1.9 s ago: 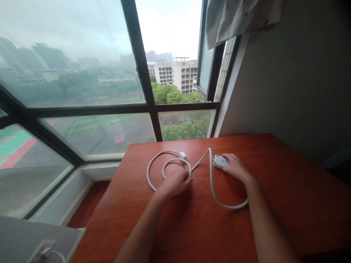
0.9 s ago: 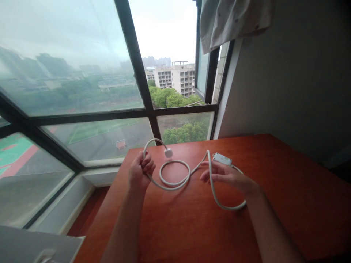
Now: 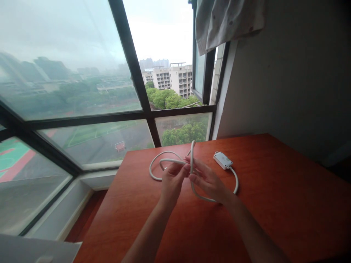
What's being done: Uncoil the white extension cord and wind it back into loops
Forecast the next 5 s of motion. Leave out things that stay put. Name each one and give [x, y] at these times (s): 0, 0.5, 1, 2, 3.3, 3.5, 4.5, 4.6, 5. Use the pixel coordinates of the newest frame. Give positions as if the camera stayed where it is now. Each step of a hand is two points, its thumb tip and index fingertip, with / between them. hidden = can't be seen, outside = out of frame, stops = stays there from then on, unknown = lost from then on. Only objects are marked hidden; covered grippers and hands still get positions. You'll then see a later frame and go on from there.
white extension cord with power strip: [192, 166] [190, 166] [192, 166] [192, 166] [191, 166] [191, 166] [193, 169] [193, 171] [192, 174]
left hand: [190, 166]/[190, 166] [191, 170]/[192, 175] [165, 158]/[167, 161] [163, 166]/[162, 164] [165, 169]/[163, 176] [166, 173]/[164, 177] [174, 170]/[168, 172] [174, 169]/[170, 173] [169, 166]/[167, 169]
right hand: [192, 177]/[186, 159] [193, 176]/[190, 172] [238, 151]/[233, 148] [238, 152]/[233, 148] [238, 152]/[232, 148] [237, 152]/[231, 148] [231, 158]/[225, 153] [227, 162]/[221, 157] [203, 172]/[197, 169]

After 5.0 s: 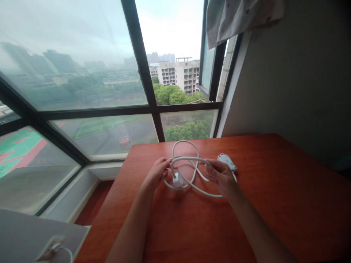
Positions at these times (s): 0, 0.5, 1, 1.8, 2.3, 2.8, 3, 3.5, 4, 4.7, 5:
white extension cord with power strip: [196, 169] [195, 165] [194, 160] [198, 159] [198, 160] [199, 170] [197, 167] [187, 164] [195, 169] [201, 176] [201, 176]
left hand: [174, 160]/[171, 163] [169, 158]/[172, 155] [187, 161]/[186, 151] [193, 169]/[189, 180] [187, 160]/[193, 159] [191, 160]/[190, 163] [191, 162]/[191, 161] [187, 161]/[180, 159] [183, 157]/[180, 156] [183, 157]/[185, 156] [183, 158]/[185, 156]
right hand: [207, 167]/[202, 164] [199, 169]/[192, 165] [188, 177]/[182, 175] [191, 169]/[191, 166] [198, 167]/[194, 165] unknown

